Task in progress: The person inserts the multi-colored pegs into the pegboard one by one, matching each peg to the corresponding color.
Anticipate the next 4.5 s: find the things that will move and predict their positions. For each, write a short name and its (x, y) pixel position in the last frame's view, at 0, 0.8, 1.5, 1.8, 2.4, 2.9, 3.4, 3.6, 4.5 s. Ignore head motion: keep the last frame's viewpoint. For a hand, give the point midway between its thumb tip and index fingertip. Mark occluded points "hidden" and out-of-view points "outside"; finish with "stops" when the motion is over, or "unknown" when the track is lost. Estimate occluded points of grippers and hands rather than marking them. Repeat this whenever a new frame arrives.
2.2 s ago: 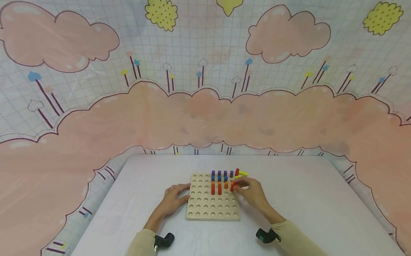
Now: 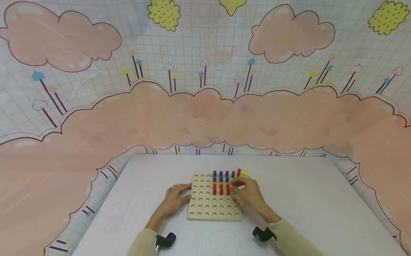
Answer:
red peg: (239, 172) (239, 172) (238, 171) (239, 171) (239, 170) (241, 165) (245, 169) (245, 172) (236, 185)
right hand: (226, 185) (239, 169) (236, 168) (235, 170) (234, 170) (237, 164) (241, 166) (241, 170) (232, 185)

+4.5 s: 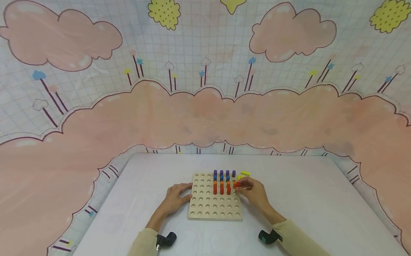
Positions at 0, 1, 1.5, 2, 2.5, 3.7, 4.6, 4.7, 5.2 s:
yellow peg: (245, 174) (245, 174) (245, 174) (245, 174) (245, 174) (245, 173) (251, 167) (252, 167) (252, 170)
right hand: (233, 186) (231, 191) (234, 185) (242, 171) (247, 163) (244, 173) (251, 167) stops

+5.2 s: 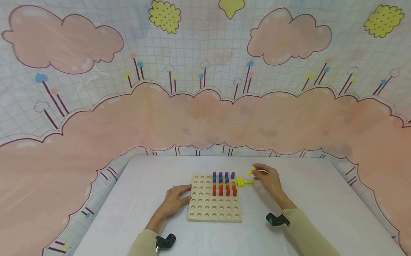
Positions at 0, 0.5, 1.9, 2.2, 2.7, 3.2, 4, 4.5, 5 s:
yellow peg: (251, 171) (242, 176) (215, 195) stops
right hand: (249, 168) (239, 173) (211, 193) (211, 194) (209, 194) (215, 190) (241, 172) (246, 175) (246, 179)

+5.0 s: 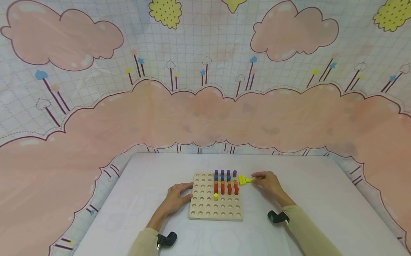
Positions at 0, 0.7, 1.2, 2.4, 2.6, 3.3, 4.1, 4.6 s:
yellow peg: (250, 181) (251, 180) (254, 180) (234, 185) (230, 189) (223, 196) stops
right hand: (248, 179) (250, 180) (253, 178) (231, 182) (226, 185) (220, 193) stops

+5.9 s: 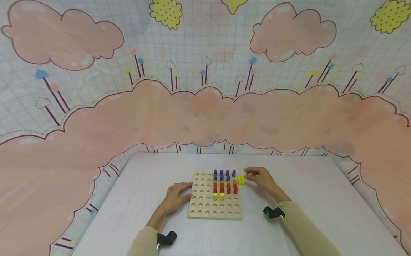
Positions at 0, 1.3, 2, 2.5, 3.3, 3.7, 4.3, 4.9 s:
yellow peg: (243, 179) (244, 178) (248, 174) (244, 180) (232, 192) (230, 195) stops
right hand: (241, 174) (241, 178) (244, 174) (240, 179) (228, 192) (226, 195) (225, 195) (229, 188)

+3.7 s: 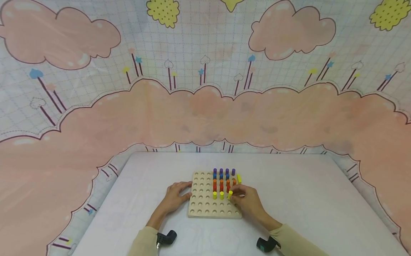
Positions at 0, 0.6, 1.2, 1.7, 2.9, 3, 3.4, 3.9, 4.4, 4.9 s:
yellow peg: (239, 178) (239, 178) (239, 178) (239, 178) (239, 179) (239, 178) (240, 178) (243, 177) (244, 178) (240, 189)
right hand: (226, 194) (225, 194) (228, 188) (235, 177) (236, 176) (235, 177) (236, 177) (240, 177) (240, 179) (236, 189)

